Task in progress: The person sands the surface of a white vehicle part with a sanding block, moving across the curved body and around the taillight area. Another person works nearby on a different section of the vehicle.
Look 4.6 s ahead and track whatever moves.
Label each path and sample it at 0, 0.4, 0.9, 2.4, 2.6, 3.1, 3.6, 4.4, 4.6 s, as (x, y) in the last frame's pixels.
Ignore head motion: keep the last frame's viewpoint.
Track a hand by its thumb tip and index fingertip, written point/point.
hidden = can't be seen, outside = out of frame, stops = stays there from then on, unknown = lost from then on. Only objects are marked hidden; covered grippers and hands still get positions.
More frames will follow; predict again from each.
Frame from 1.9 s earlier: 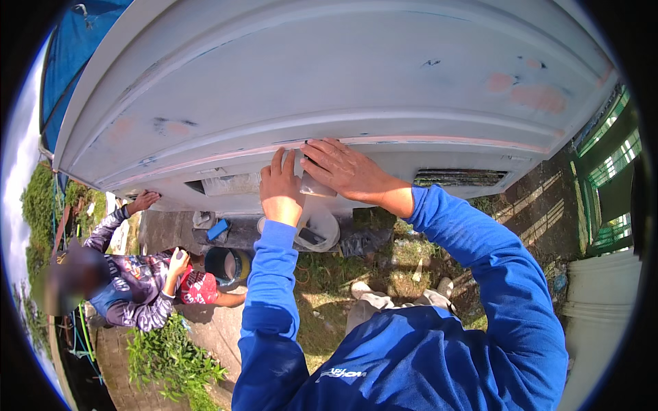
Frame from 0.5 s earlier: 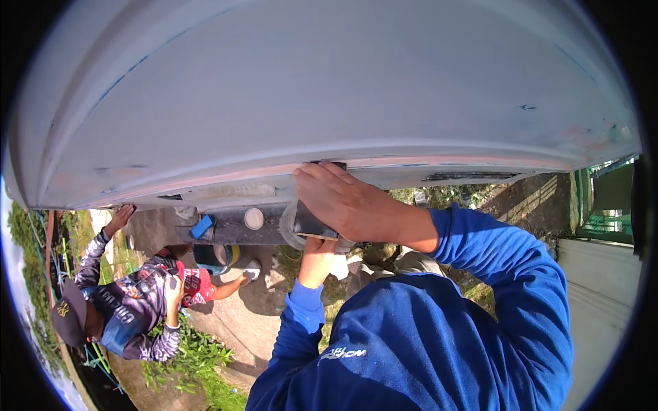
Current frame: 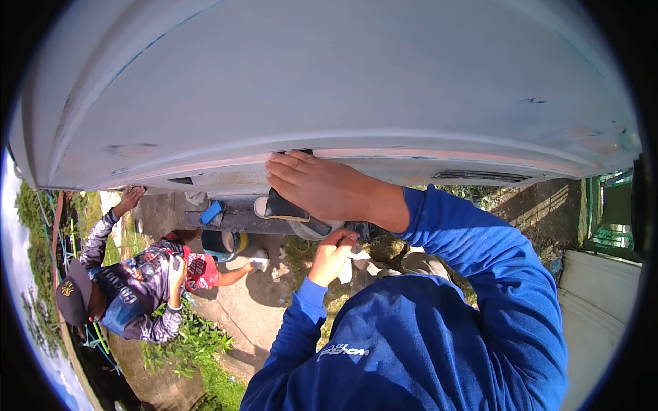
black sandpaper sanding block: (285, 195) (239, 196) (204, 199) (260, 192) (338, 188) (555, 184) (541, 268) (570, 166) (506, 160)
crumpled grey-white rag: (347, 263) (329, 279) (307, 290) (207, 170) (265, 168) (507, 156) (562, 162) (399, 126) (398, 121)
left hand: (350, 239)/(355, 239) (329, 260)/(333, 257) (306, 275)/(309, 272) (210, 171)/(201, 161) (277, 168)/(261, 155) (496, 171)/(518, 165) (549, 182)/(563, 178) (383, 149)/(409, 149) (389, 136)/(410, 138)
right hand: (304, 195)/(280, 176) (249, 194)/(231, 176) (213, 196)/(199, 179) (270, 192)/(260, 174) (349, 189)/(339, 168) (551, 190)/(558, 174) (538, 268)/(536, 265) (563, 158)/(567, 165) (493, 153)/(521, 161)

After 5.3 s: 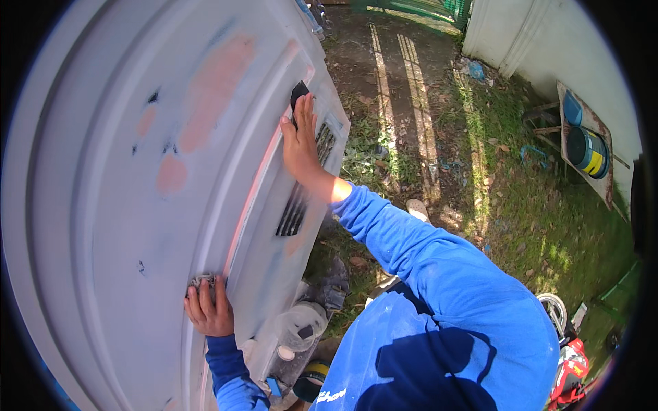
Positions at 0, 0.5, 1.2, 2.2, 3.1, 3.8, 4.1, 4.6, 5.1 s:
black sandpaper sanding block: (299, 98) (319, 64) hidden hidden (273, 10) outside outside outside (295, 7)
crumpled grey-white rag: (203, 285) (204, 283) (332, 101) (441, 25) outside (471, 13) (474, 8) outside (473, 8)
long metal latch lever: (309, 18) (309, 18) (309, 18) outside outside outside outside hidden outside
left hand: (215, 287)/(217, 279) (214, 287)/(216, 279) (316, 95)/(306, 63) (438, 27)/outside (501, 1)/outside (480, 23)/outside (483, 20)/outside (491, 1)/outside (479, 10)/outside
right hand: (285, 111)/(306, 91) (298, 70)/(323, 59) (332, 110)/(332, 78) (344, 68)/(332, 34) (265, 52)/(269, 6) (218, 37)/outside (329, 91)/(323, 57) outside outside/(275, 0)

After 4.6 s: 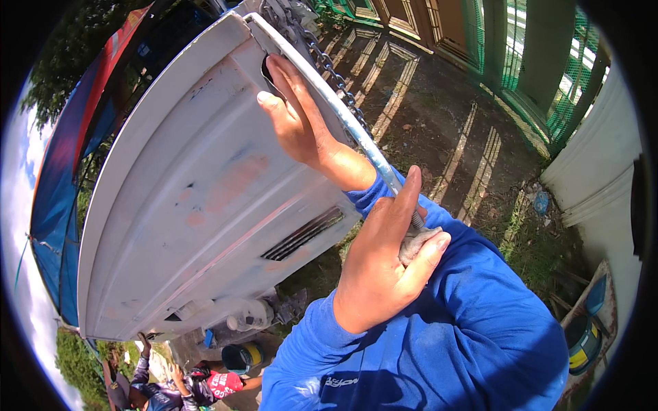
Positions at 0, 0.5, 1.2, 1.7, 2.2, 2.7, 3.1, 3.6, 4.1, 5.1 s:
black sandpaper sanding block: (268, 72) (316, 129) (339, 206) (316, 192) (347, 228) (412, 266) (405, 266) (334, 317) (305, 312) (181, 289)
crumpled grey-white rag: (418, 245) (417, 236) (369, 244) (369, 232) (352, 214) (362, 282) (282, 326) (267, 319) (254, 313) (398, 245)
long metal latch lever: (334, 101) (319, 124) (307, 122) (300, 108) (286, 108) (301, 112) stops
left hand: (441, 241)/(413, 167) (433, 236)/(403, 173) (367, 245)/(345, 200) (371, 231)/(340, 195) (353, 198)/(339, 179) (343, 268)/(369, 267) (283, 321)/(285, 319) (273, 315)/(272, 315) (251, 312)/(253, 309) (176, 291)/(170, 294)
right hand: (267, 101)/(274, 66) (315, 126)/(307, 111) (351, 201)/(340, 186) (318, 179)/(310, 152) (352, 219)/(344, 202) (412, 258)/(407, 255) (403, 264)/(402, 260) (341, 317)/(339, 312) (299, 307)/(306, 306) (384, 229)/(386, 242)

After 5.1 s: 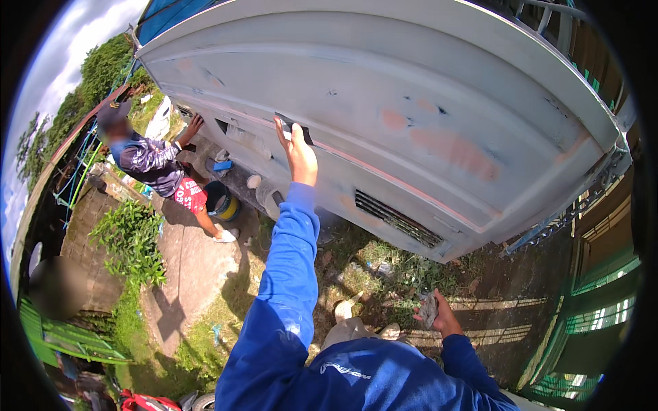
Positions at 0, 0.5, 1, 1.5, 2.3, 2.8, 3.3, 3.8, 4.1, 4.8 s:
black sandpaper sanding block: (295, 128) (254, 62) (298, 221) (278, 239) (228, 23) (204, 31) (222, 21) (319, 33) (275, 27) (268, 49)
crumpled grey-white rag: (427, 308) (424, 287) (290, 32) (202, 43) (442, 279) (440, 241) (433, 182) (409, 92) (411, 69) (386, 62)
left hand: (291, 126)/(278, 117) (267, 52)/(247, 55) (291, 218)/(301, 211) (263, 238)/(276, 232) (223, 19)/(236, 14) (200, 26)/(213, 14) (216, 15)/(222, 11) (342, 37)/(309, 21) (302, 32)/(269, 15) (278, 55)/(254, 36)
right hand: (437, 290)/(425, 296) (420, 290)/(426, 273) (309, 47)/(287, 41) (207, 55)/(204, 50) (437, 291)/(443, 281) (443, 383)/(447, 385) (444, 343)/(445, 345) (426, 124)/(409, 98) (439, 91)/(407, 74) (402, 71)/(376, 58)

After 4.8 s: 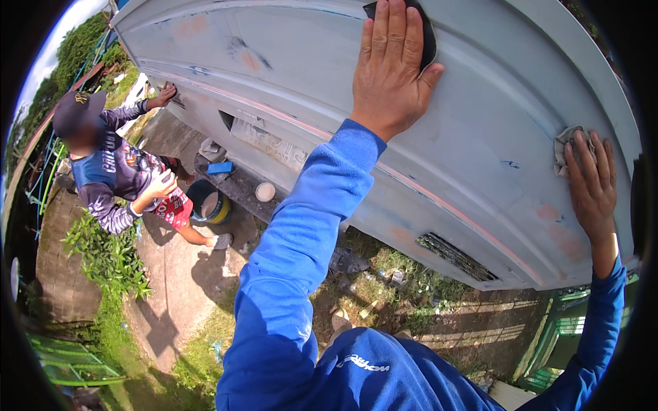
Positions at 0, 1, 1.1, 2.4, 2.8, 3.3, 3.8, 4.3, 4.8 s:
black sandpaper sanding block: (403, 29) (446, 102) (417, 75) (455, 166) (430, 148) (355, 87) (372, 107) (415, 115) (425, 159)
crumpled grey-white rag: (569, 148) (567, 158) (570, 164) (566, 157) (568, 156) (572, 163) (569, 157) (569, 155) (573, 151)
left hand: (419, 47)/outside (470, 118)/(443, 59) (463, 116)/(440, 57) (470, 180)/(447, 136) (453, 159)/(414, 118) (389, 97)/(340, 68) (407, 111)/(351, 82) (455, 133)/(402, 90) (454, 164)/(409, 138)
right hand: (575, 164)/(568, 144) (576, 181)/(569, 163) (577, 183)/(570, 165) (570, 178)/(563, 163) (571, 176)/(564, 161) (579, 179)/(571, 164) (576, 175)/(567, 159) (577, 173)/(568, 158) (582, 169)/(572, 151)

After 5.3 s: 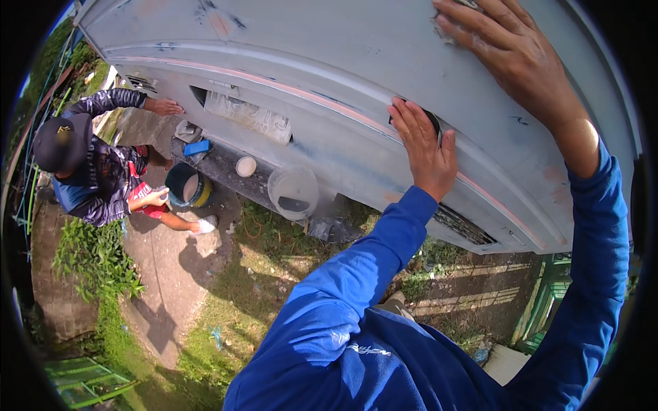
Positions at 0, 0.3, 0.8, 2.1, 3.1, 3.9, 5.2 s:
black sandpaper sanding block: (422, 121) (302, 53) (269, 50) (468, 147) (389, 91) (528, 207) (377, 118)
crumpled grey-white rag: (452, 21) outside (581, 140) (577, 134) hidden hidden (578, 140)
left hand: (448, 129)/(403, 102) (322, 45)/(290, 52) (272, 39)/(252, 49) (486, 147)/(438, 130) (407, 93)/(380, 77) (544, 223)/(524, 195) (389, 118)/(348, 108)
right hand: (484, 48)/(458, 27) (416, 5)/outside (586, 159)/(577, 144) (575, 154)/(571, 144) (577, 159)/(577, 146) (579, 167)/(581, 152) (583, 155)/(575, 141)

